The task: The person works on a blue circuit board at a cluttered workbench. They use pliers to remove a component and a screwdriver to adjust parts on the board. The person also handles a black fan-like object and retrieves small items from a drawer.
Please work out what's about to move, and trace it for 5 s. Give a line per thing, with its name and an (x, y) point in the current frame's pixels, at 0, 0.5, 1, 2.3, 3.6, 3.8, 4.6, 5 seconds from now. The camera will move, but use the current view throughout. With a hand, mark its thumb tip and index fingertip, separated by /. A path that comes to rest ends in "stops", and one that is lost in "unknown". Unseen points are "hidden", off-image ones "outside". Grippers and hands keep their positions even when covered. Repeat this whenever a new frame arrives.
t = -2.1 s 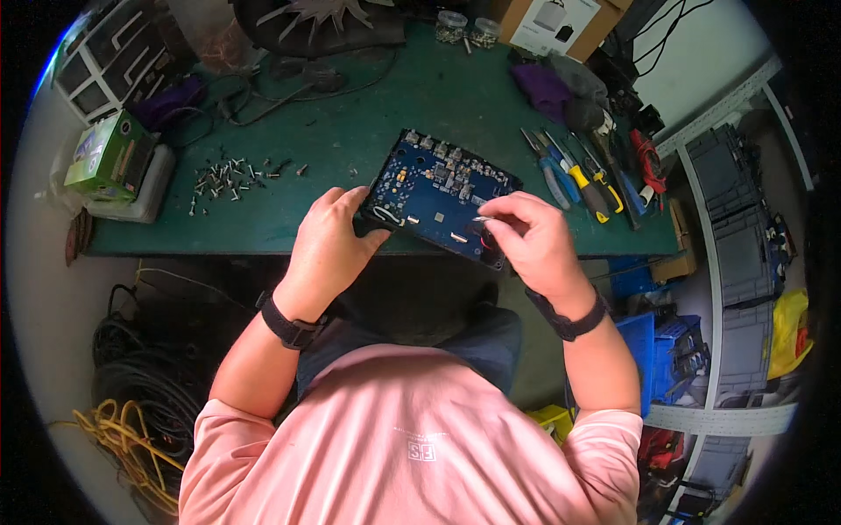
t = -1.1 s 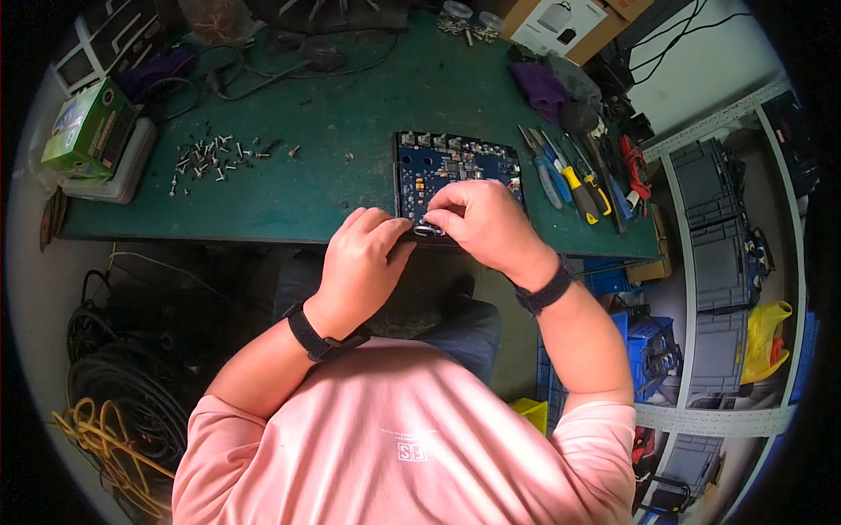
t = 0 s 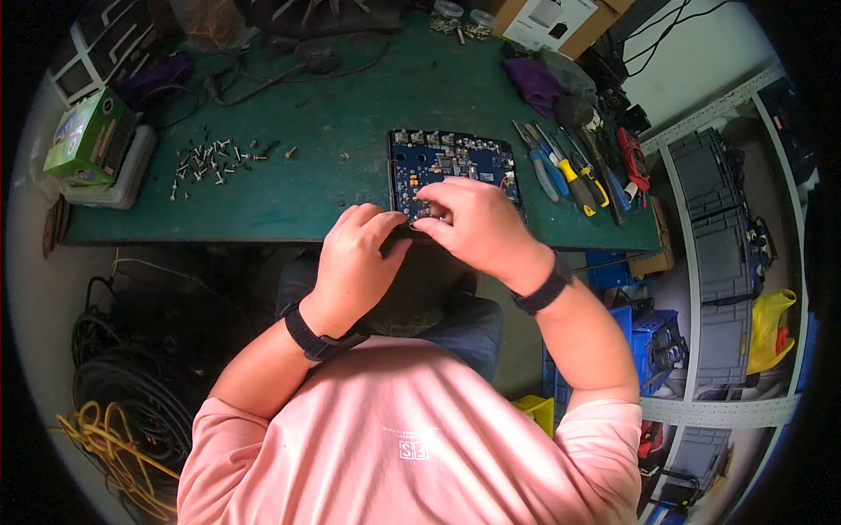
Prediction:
blue-handled needle-nose pliers: (537, 155) (537, 155) (546, 158) (465, 276) (432, 255) (431, 253) (426, 249) (424, 243)
left hand: (401, 242)/(402, 219) (381, 236)/(382, 217) (387, 243)/(390, 226) (451, 293)/(447, 303) (419, 268)/(419, 283) (418, 266)/(416, 278) (411, 258)/(409, 276) (408, 253)/(407, 272)
right hand: (428, 217)/(431, 198) (543, 180)/(556, 165) (541, 177)/(556, 163) (462, 312)/(437, 312) (434, 282)/(405, 288) (432, 279)/(402, 286) (433, 273)/(381, 285) (430, 272)/(379, 279)

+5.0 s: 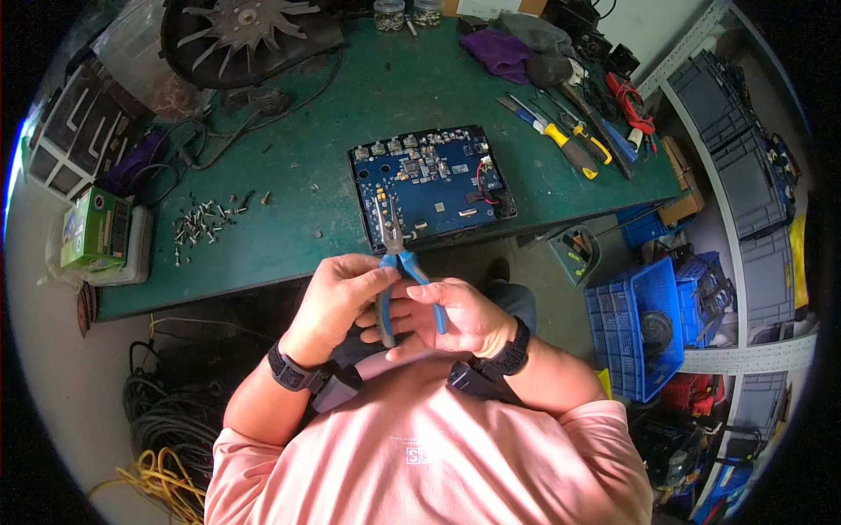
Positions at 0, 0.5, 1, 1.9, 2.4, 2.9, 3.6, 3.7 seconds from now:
blue-handled needle-nose pliers: (398, 259) (399, 257) (408, 249) (425, 231) (468, 194) (537, 201) (559, 224) (559, 224)
left hand: (390, 269)/(395, 287) (374, 252)/(368, 259) (375, 241)/(364, 228) (371, 236)/(364, 225) (394, 224)/(379, 215) (392, 209)/(383, 203) (369, 150)/(366, 148) (369, 150)/(366, 147)
right hand: (414, 284)/(371, 299) (416, 271)/(374, 298) (429, 250)/(403, 295) (447, 217)/(431, 269) (487, 212)/(467, 230) (557, 219)/(514, 229) (573, 242)/(536, 243) (572, 242)/(535, 243)

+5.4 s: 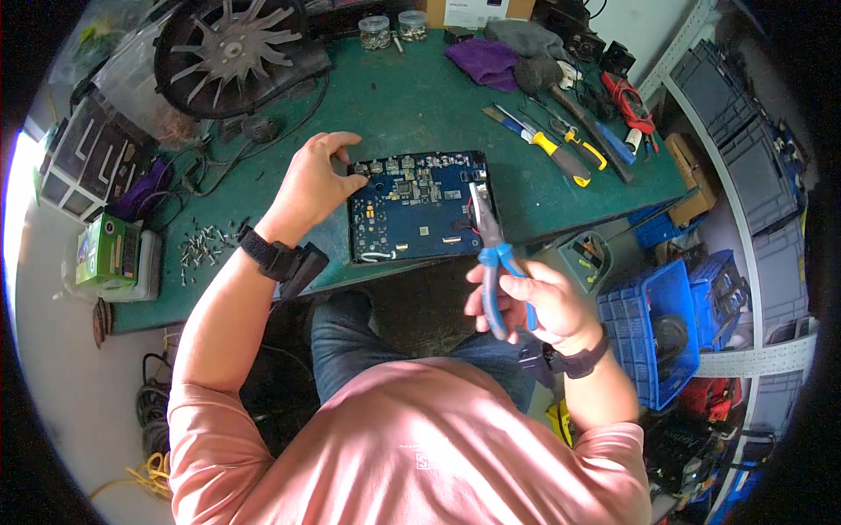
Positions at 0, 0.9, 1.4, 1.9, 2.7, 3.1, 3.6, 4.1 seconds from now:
blue circuit board in black case: (422, 206) (422, 206) (422, 206) (424, 204) (413, 218) stops
blue-handled needle-nose pliers: (495, 252) (353, 221) (350, 217) (354, 213) (423, 180) (425, 184) (476, 120) (507, 130)
left hand: (355, 177)/(354, 147) (343, 176)/(339, 182) (351, 179)/(345, 185) (356, 184)/(350, 195) (366, 170)/(372, 164) (364, 178)/(370, 174) (352, 181)/(353, 176) (346, 205)/(344, 189)
right hand: (506, 274)/(472, 276) (368, 232)/(341, 245) (365, 229)/(340, 238) (375, 214)/(346, 237) (452, 163)/(435, 206) (455, 176)/(434, 216) (485, 138)/(497, 134) (401, 161)/(421, 149)

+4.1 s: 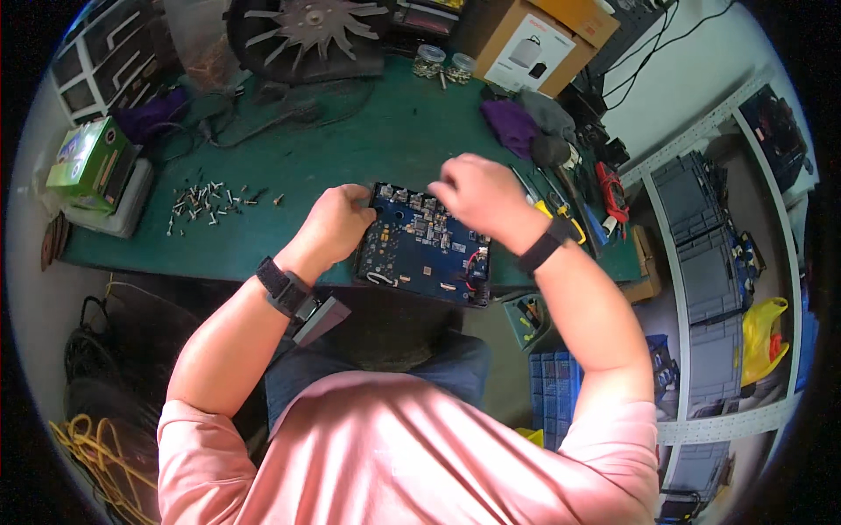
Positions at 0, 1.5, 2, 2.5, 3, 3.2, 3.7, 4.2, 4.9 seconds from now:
left hand: (368, 211)/(365, 195) (383, 268)/(381, 245) stops
right hand: (435, 190)/(452, 185) (402, 192)/(403, 185) (396, 194)/(412, 189) (402, 206)/(411, 202) (405, 193)/(406, 188) (403, 190)/(401, 186) (403, 189)/(402, 186) (399, 191)/(401, 188) (395, 190)/(408, 187)

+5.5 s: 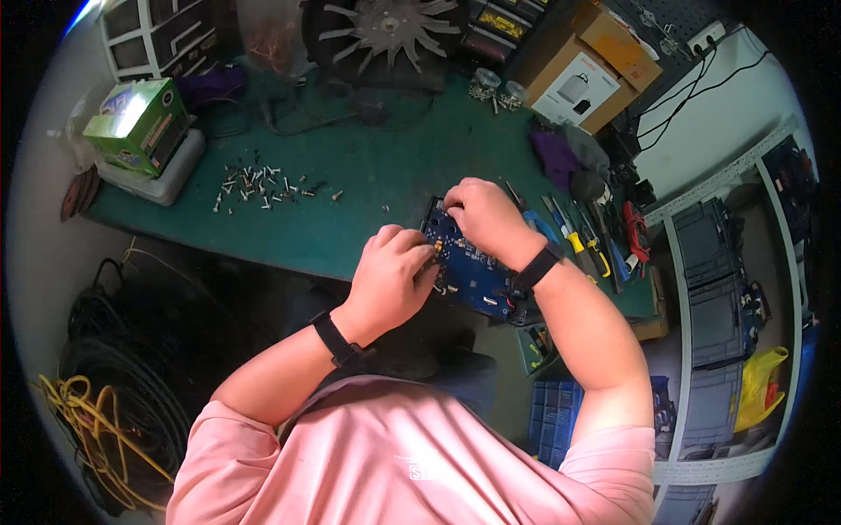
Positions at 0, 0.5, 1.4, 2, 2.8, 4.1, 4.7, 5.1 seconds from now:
left hand: (429, 265)/(432, 249) (437, 203)/(438, 197) (448, 208)/(444, 203) (428, 208)/(431, 199) (448, 209)/(440, 205) (433, 208)/(429, 202) (425, 254)/(427, 230) (429, 307)/(438, 271)

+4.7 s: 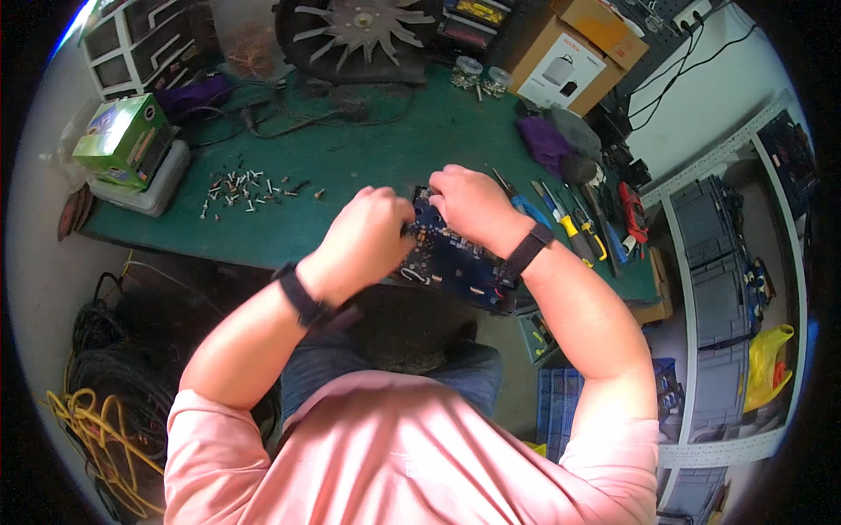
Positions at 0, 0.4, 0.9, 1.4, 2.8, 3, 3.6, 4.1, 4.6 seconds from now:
small metal screw: hidden hidden hidden hidden (505, 229) (508, 260) (503, 284) stops
left hand: (409, 245)/(409, 221) (416, 299)/(422, 262) (415, 300)/(421, 263) (416, 301)/(422, 263) (424, 203)/(426, 201) (418, 201)/(419, 197) (418, 198)/(414, 194) (414, 198)/(411, 192) (412, 194)/(407, 188)
right hand: (435, 198)/(440, 194) (437, 198)/(437, 195) (428, 194)/(429, 194) (432, 195)/(432, 190) (513, 234)/(509, 229) (516, 265)/(514, 259) (511, 287)/(512, 284) stops

